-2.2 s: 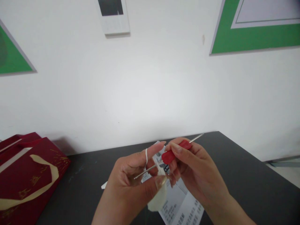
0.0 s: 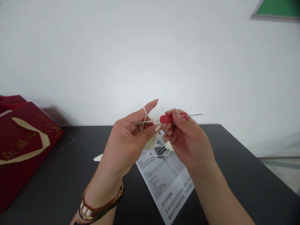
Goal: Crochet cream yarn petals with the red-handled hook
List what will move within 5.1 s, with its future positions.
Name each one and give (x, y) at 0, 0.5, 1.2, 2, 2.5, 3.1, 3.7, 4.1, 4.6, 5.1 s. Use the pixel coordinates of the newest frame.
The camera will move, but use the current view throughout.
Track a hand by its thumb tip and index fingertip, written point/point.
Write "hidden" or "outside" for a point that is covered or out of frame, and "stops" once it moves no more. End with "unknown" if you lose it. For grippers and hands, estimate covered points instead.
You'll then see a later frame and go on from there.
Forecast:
red-handled crochet hook: (173, 117) (170, 121) (171, 121) (173, 121) (169, 122) (171, 124) (173, 122) (175, 119) (177, 121) (179, 120)
cream crochet petal with working yarn: (151, 139) (150, 145) (152, 145) (151, 143) (147, 145) (143, 148) (147, 147) (154, 137) (149, 153) (147, 156)
left hand: (164, 125)/(158, 101) (164, 129)/(163, 121) (167, 129)/(162, 105) (166, 130)/(163, 106) (163, 130)/(158, 107) (160, 134)/(156, 110) (163, 132)/(161, 139) (164, 130)/(160, 108) (164, 134)/(155, 107) (161, 136)/(161, 119)
right hand: (173, 110)/(167, 114) (164, 119)/(165, 116) (165, 117)/(166, 118) (168, 116)/(169, 118) (163, 118)/(162, 118) (164, 125)/(165, 122) (172, 116)/(169, 122) (174, 113)/(169, 120) (176, 113)/(169, 122) (178, 110)/(172, 120)

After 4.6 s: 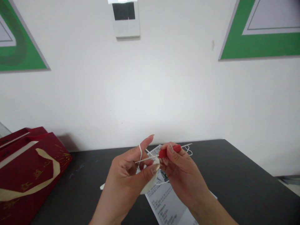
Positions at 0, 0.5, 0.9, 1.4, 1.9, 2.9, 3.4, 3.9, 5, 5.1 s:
red-handled crochet hook: (170, 151) (171, 149) (179, 150) (194, 152) (204, 163) (184, 187) (174, 191) hidden (207, 171) (203, 168)
cream crochet petal with working yarn: (150, 181) (147, 184) (150, 180) (145, 181) (143, 181) (145, 188) (142, 176) (145, 196) (147, 214) (146, 215)
left hand: (161, 162)/(153, 138) (159, 165)/(157, 150) (162, 171)/(163, 151) (161, 172)/(163, 147) (156, 167)/(159, 174) (151, 159)/(140, 133) (146, 159)/(145, 160) (158, 177)/(154, 183) (164, 204)/(174, 168) (164, 205)/(172, 168)
right hand: (168, 144)/(164, 151) (170, 142)/(167, 149) (177, 143)/(175, 153) (190, 151)/(187, 154) (193, 168)/(187, 167) (176, 190)/(166, 183) (165, 196)/(155, 184) unknown

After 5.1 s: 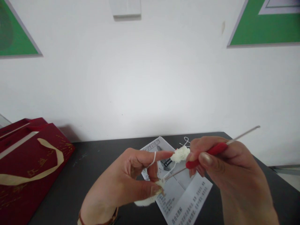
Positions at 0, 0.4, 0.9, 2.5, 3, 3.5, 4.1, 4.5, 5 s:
red-handled crochet hook: (207, 156) (201, 153) (211, 161) hidden hidden (220, 154) (194, 143) (185, 143) (191, 140)
cream crochet petal with working yarn: (148, 198) (145, 197) (144, 201) (158, 167) (154, 183) (148, 194) (149, 193) (148, 189) (154, 182)
left hand: (166, 190)/(174, 156) (164, 188)/(172, 155) (165, 197)/(175, 158) (162, 155)/(158, 144) (164, 164)/(158, 169) (169, 181)/(169, 147) (166, 178)/(167, 144) (165, 166)/(160, 138) (162, 163)/(163, 171)
right hand: (197, 154)/(193, 161) (193, 149)/(189, 158) (203, 165)/(198, 168) unknown

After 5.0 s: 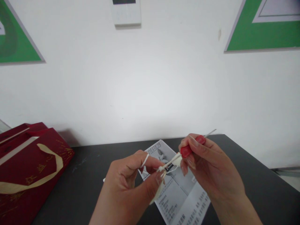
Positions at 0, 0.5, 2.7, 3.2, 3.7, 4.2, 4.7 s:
red-handled crochet hook: (193, 146) (199, 147) (207, 154) (183, 144) (182, 149) (192, 151) (182, 184)
cream crochet petal with working yarn: (157, 189) (164, 188) (155, 197) (164, 184) (162, 175) (158, 174) (154, 180)
left hand: (165, 169)/(166, 178) (170, 179)/(177, 183) (178, 187)/(188, 190) (173, 174)/(172, 153) (170, 166)/(161, 142) (164, 159)/(151, 133) (162, 161)/(155, 134)
right hand: (188, 139)/(186, 147) (194, 142)/(194, 150) (202, 151)/(198, 159) (179, 136)/(175, 146) (178, 139)/(173, 151) (186, 146)/(180, 148) (168, 189)/(170, 184)

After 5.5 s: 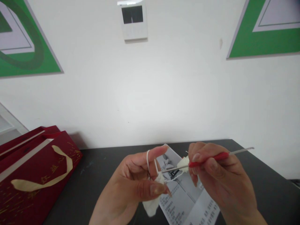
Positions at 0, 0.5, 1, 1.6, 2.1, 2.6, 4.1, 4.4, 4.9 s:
red-handled crochet hook: (209, 159) (221, 171) (225, 173) (187, 154) (189, 154) (207, 155) (205, 193) (207, 178) (189, 194)
cream crochet petal with working yarn: (153, 201) (152, 220) (155, 223) (164, 188) (170, 201) (166, 194) (164, 170) (161, 183) (156, 163)
left hand: (166, 187)/(162, 150) (167, 207)/(174, 166) (166, 215)/(173, 177) (177, 178)/(174, 152) (182, 183)/(180, 155) (179, 191)/(182, 171) (169, 163)/(168, 167) (170, 160)/(158, 135) (157, 157)/(157, 150)
right hand: (207, 158)/(201, 161) (225, 172)/(211, 177) (231, 176)/(218, 180) (183, 147)/(177, 155) (185, 146)/(184, 157) (204, 151)/(203, 159) (190, 205)/(177, 187) (201, 183)/(190, 176) (176, 199)/(171, 191)

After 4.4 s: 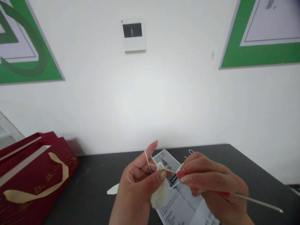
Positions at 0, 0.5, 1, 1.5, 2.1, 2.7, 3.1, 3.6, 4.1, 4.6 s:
red-handled crochet hook: (202, 184) (185, 201) (236, 210) (204, 163) (193, 158) (195, 196) (194, 168) (210, 172) (221, 184) (230, 187)
cream crochet petal with working yarn: (159, 191) (155, 171) (163, 187) (168, 193) (164, 174) (167, 177) (161, 193) (151, 215) outside outside
left hand: (167, 167)/(156, 142) (155, 164)/(155, 157) (168, 184)/(167, 162) (176, 190)/(178, 171) (171, 170)/(167, 152) (166, 162)/(152, 141) (166, 172)/(158, 144) (165, 200)/(166, 159) (166, 222)/(177, 177) outside/(186, 189)
right hand: (197, 190)/(185, 183) (174, 207)/(168, 198) (214, 220)/(203, 202) (199, 160)/(196, 168) (188, 151)/(183, 156) (177, 188)/(175, 175) (187, 168)/(182, 165) (207, 175)/(198, 175) (223, 194)/(208, 192) (237, 198)/(221, 201)

